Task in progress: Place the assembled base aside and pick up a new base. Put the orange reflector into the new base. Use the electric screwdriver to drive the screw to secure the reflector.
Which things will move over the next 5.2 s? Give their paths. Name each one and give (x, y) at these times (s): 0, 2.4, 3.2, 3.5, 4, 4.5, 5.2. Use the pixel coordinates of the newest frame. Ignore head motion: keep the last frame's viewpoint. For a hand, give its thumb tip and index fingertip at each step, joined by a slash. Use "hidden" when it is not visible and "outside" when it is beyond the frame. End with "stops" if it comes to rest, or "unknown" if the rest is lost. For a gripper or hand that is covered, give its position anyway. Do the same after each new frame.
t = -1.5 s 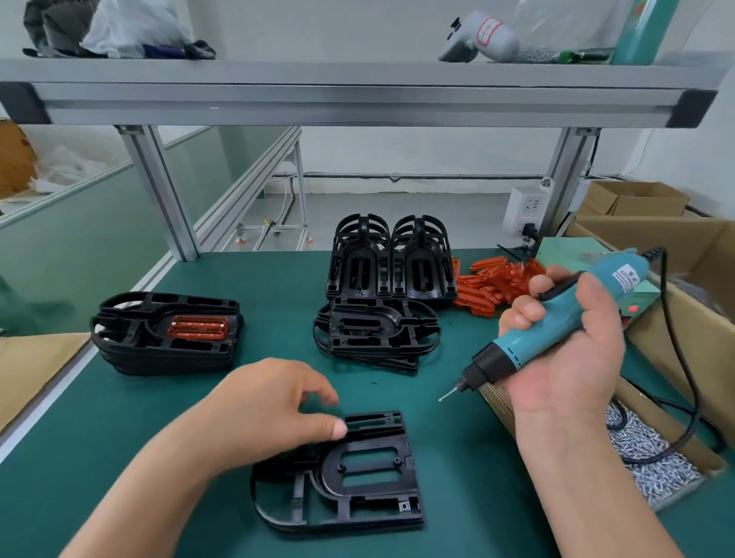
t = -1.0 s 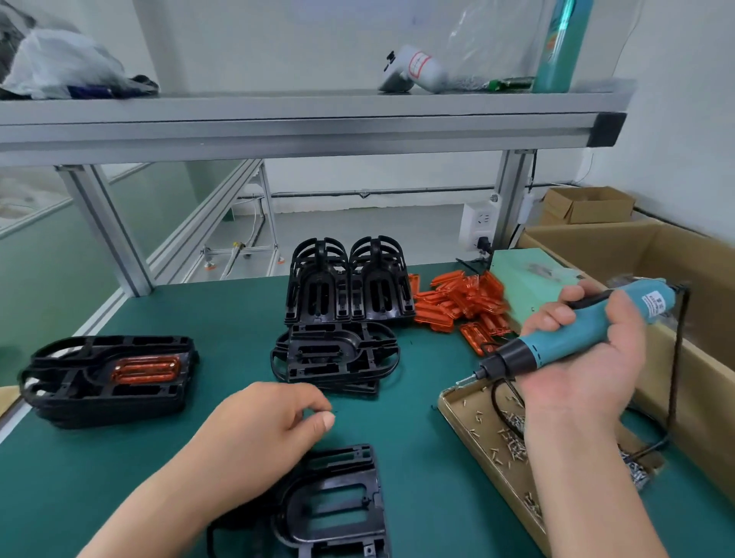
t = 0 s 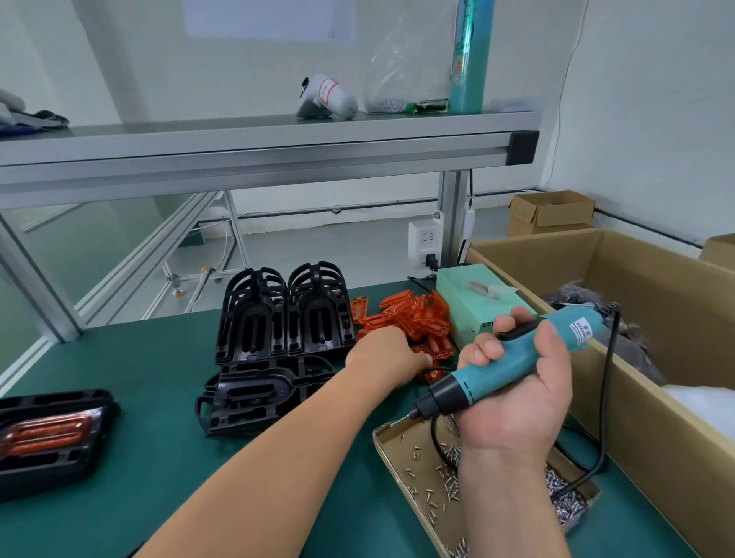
teal electric screwdriver: (510, 360) hidden (407, 369) (406, 371) (406, 375) (379, 392) (389, 393)

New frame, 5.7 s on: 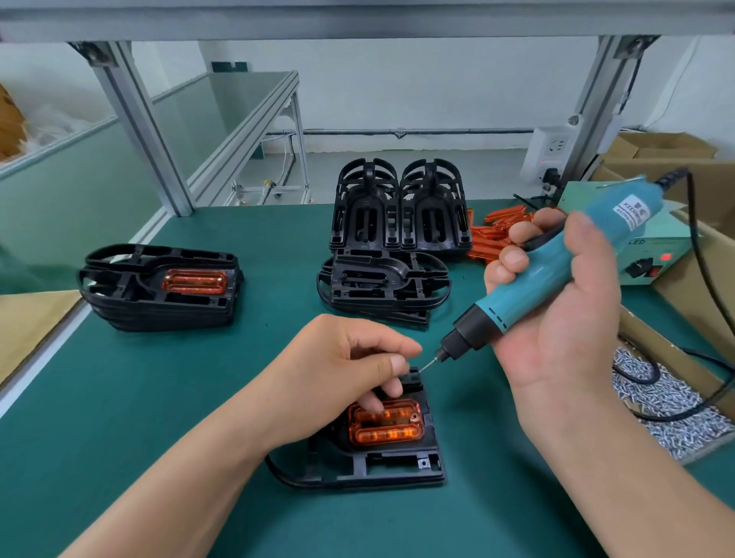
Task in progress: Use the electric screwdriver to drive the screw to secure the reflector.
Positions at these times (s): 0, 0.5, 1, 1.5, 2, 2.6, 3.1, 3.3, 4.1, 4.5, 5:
teal electric screwdriver: (549, 267) (553, 275) (551, 273) (540, 273) (539, 274) (517, 273) (489, 262) (477, 262) (466, 265) (557, 230) outside
small silver screw: hidden (421, 375) (421, 381) (419, 387) (418, 394) (416, 414) stops
left hand: (398, 360)/(418, 348) (413, 381)/(429, 364) (409, 382)/(427, 366) (412, 388)/(430, 363) (388, 366)/(402, 329) (391, 407)/(400, 362) (392, 407)/(402, 367) (392, 407)/(401, 364) (390, 408)/(399, 364) (392, 411)/(402, 372) (427, 368)/(433, 354)
right hand: (554, 223)/(538, 228) (563, 225)/(544, 233) (557, 226)/(537, 231) (525, 235)/(523, 234) (525, 238)/(522, 236) (484, 251)/(483, 246) (433, 269)/(425, 252) (419, 280)/(412, 259) (409, 277)/(404, 259) (530, 215)/(497, 205) outside

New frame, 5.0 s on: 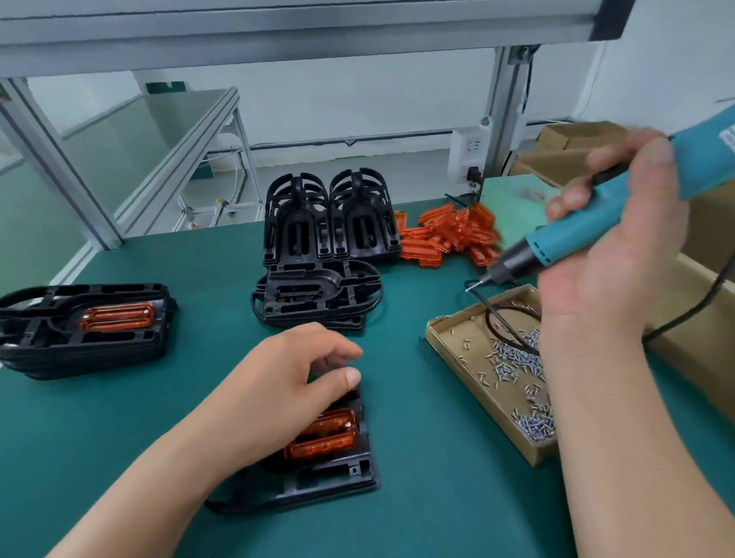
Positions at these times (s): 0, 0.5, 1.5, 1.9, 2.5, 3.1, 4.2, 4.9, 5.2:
teal electric screwdriver: (614, 207) (642, 220) hidden hidden (465, 269) (461, 265) (452, 269) (446, 271) (442, 273)
left hand: (353, 372)/(360, 358) (504, 348)/(481, 350) unknown
right hand: (628, 153)/(609, 156) (647, 176)/(637, 185) unknown

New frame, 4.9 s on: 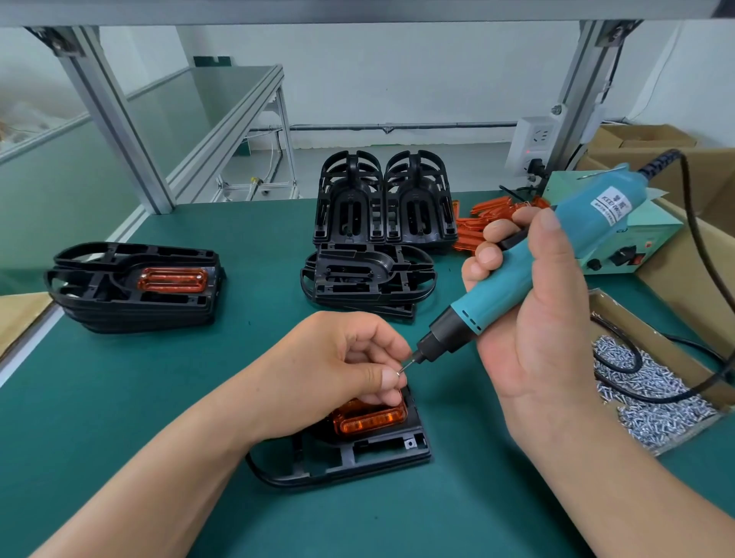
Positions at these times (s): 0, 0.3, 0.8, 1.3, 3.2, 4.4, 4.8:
teal electric screwdriver: (528, 262) (522, 264) (493, 274) (442, 274) (319, 270) (508, 248) (500, 251)
black plastic base: (340, 437) (340, 437) (340, 437) (324, 434) (321, 436) (310, 399) (292, 388)
orange reflector: (370, 414) (370, 414) (370, 414) (370, 414) (370, 414) (346, 386) (324, 377)
small silver screw: (400, 372) (399, 370) (371, 385) (332, 415) hidden hidden hidden
left hand: (390, 376)/(401, 362) (388, 375)/(399, 358) (336, 348)/(341, 335) (337, 383)/(339, 376) (328, 380)/(331, 367) (348, 424)/(350, 327) (321, 422)/(321, 335)
right hand: (531, 219)/(513, 225) (529, 219)/(514, 224) (497, 224)/(480, 235) (425, 246)/(415, 246) (261, 301)/(264, 271) (495, 206)/(489, 206) (495, 208)/(490, 209)

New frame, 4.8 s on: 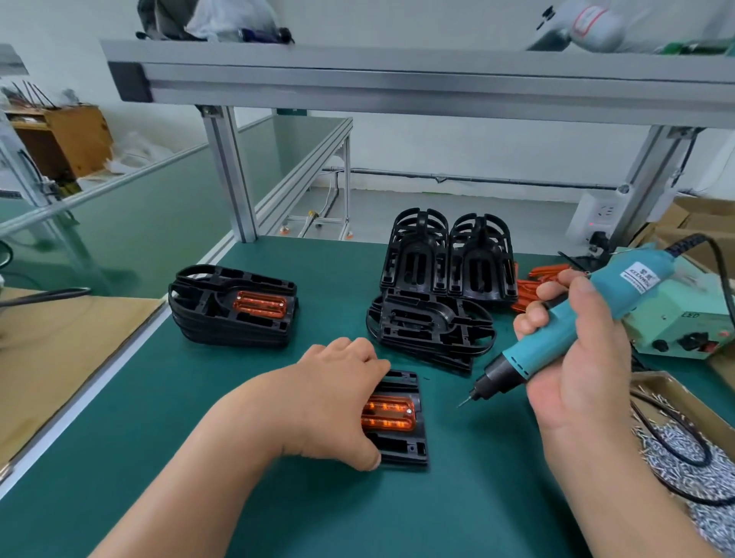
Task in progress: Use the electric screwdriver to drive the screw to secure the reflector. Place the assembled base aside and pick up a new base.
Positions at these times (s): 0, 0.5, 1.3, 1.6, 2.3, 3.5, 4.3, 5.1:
black plastic base: (367, 420) (250, 300) (245, 288) (245, 282) (250, 263) (242, 266) stops
orange reflector: (388, 414) (271, 298) (274, 297) (271, 290) (273, 271) (265, 271) stops
stack of black bases with reflectors: (233, 307) (233, 307) (246, 316) (247, 312) (252, 289) (236, 289) stops
black plastic base: (415, 253) (415, 253) (415, 253) (415, 253) (415, 253) (415, 253) (418, 253) (403, 224)
left hand: (383, 457)/(385, 374) (262, 328)/(277, 260) (222, 361)/(261, 311) (205, 337)/(257, 298) (225, 312)/(272, 260) (384, 313)/(362, 302) (396, 251)/(376, 251) (387, 249)/(379, 246)

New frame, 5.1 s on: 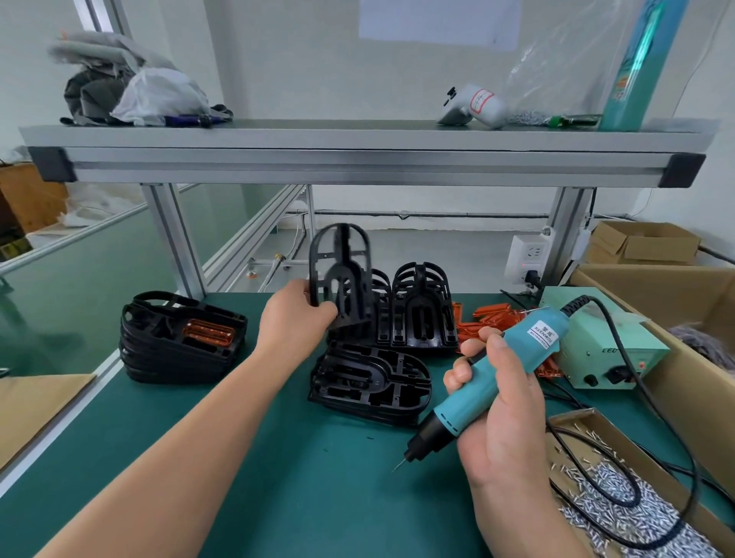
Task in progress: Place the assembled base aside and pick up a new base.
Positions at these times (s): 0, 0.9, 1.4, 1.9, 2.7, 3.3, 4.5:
teal electric screwdriver: (488, 380) (578, 368) (596, 369) (611, 372) (595, 382) (592, 383) (602, 378)
black plastic base: (342, 280) (360, 507) (380, 525) (425, 513) stops
left hand: (325, 307)/(319, 303) (370, 545)/outside outside (462, 497)/(474, 485) (517, 287)/(494, 290) (539, 310)/(510, 312) (540, 343)/(520, 343)
right hand: (487, 338)/(483, 335) (589, 327)/(578, 321) (611, 330)/(597, 317) (624, 329)/(617, 326) (610, 337)/(605, 340) (605, 337)/(601, 337) (619, 333)/(614, 335)

